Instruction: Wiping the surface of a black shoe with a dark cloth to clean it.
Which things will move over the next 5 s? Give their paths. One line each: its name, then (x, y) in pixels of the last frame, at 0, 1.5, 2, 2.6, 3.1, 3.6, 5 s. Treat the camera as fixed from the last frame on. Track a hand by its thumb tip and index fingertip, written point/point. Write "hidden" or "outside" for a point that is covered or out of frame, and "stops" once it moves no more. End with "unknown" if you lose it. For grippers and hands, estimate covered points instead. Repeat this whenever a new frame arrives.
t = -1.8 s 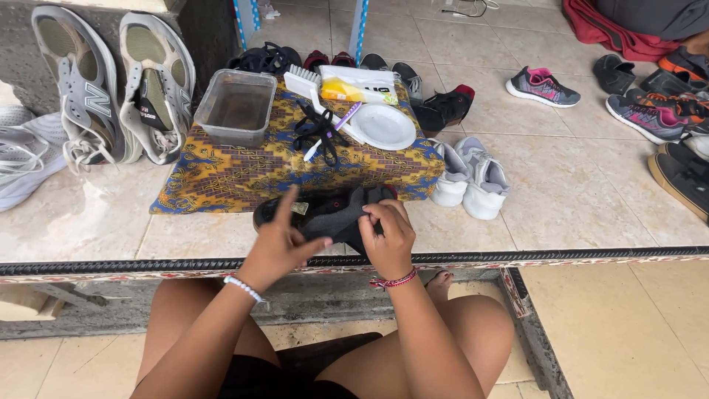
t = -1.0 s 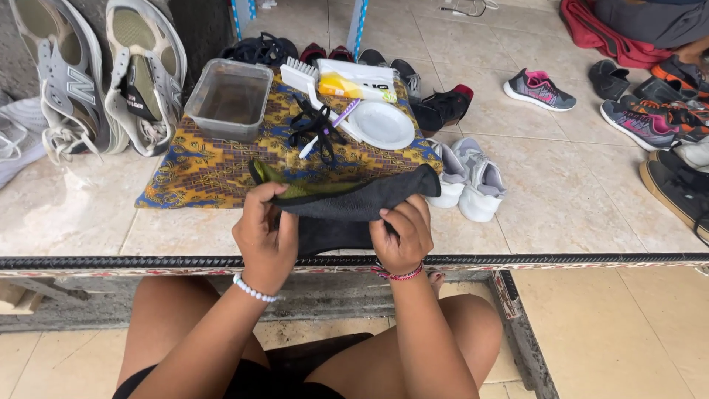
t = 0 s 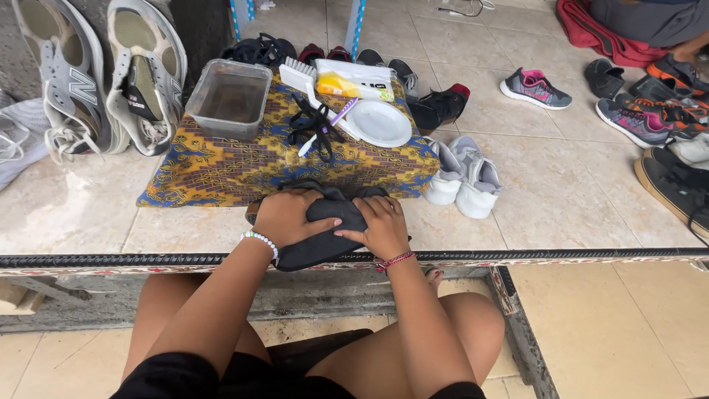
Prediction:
dark cloth: (329, 225) (322, 226) (327, 225) (321, 224) (313, 225) (313, 228) (301, 228)
left hand: (337, 221)/(318, 200) (315, 193)/(309, 201) (310, 199)/(293, 200) (302, 196)/(292, 197) (291, 194)/(282, 196) (276, 198)/(271, 194) (294, 234)/(279, 193)
right hand: (338, 230)/(354, 202) (325, 214)/(336, 193) (349, 201)/(366, 190) (336, 205)/(353, 190) (333, 203)/(349, 192) (354, 202)/(361, 188) (301, 211)/(315, 188)

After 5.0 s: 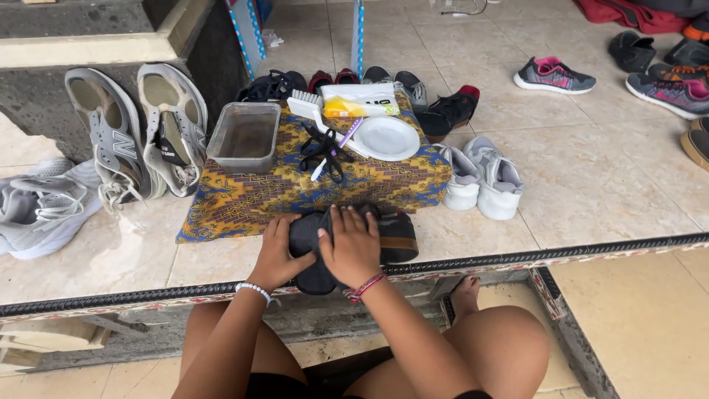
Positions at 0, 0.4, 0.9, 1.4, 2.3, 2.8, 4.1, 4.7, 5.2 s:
dark cloth: (325, 248) (331, 248) (320, 250) (342, 245) (333, 247) (333, 240) (339, 242) stops
left hand: (318, 254)/(301, 217) (284, 223)/(278, 199) (281, 225)/(278, 203) (270, 229)/(277, 215) (273, 232)/(272, 223) (273, 203)/(278, 190) (291, 214)/(291, 217) (267, 222)/(288, 224) (291, 221)/(288, 225)
right hand: (322, 232)/(334, 208) (361, 221)/(379, 207) (326, 234)/(342, 211) (406, 213)/(403, 207) (360, 224)/(377, 206) (397, 222)/(381, 212) (372, 226)/(395, 210) (371, 217)/(391, 203) (342, 233)/(360, 209)

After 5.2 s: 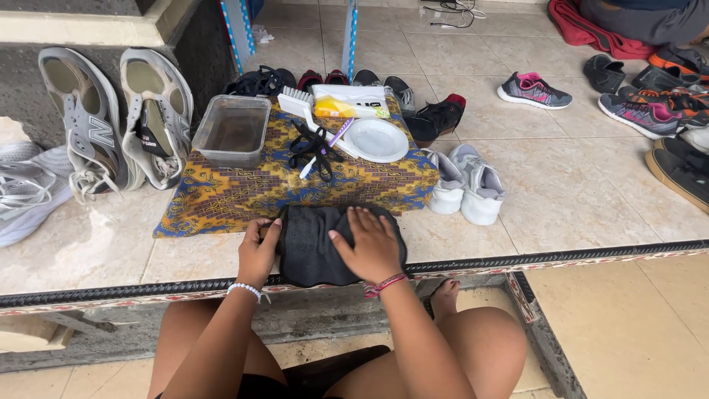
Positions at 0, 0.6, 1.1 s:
dark cloth: (330, 245) (333, 248) (326, 263)
black shoe with brown sole: (329, 237) (334, 241) (318, 250)
left hand: (279, 220)/(275, 224) (282, 227)/(274, 231) (267, 242)/(263, 249)
right hand: (331, 234)/(350, 211) (350, 229)/(363, 217) (357, 237)/(361, 210)

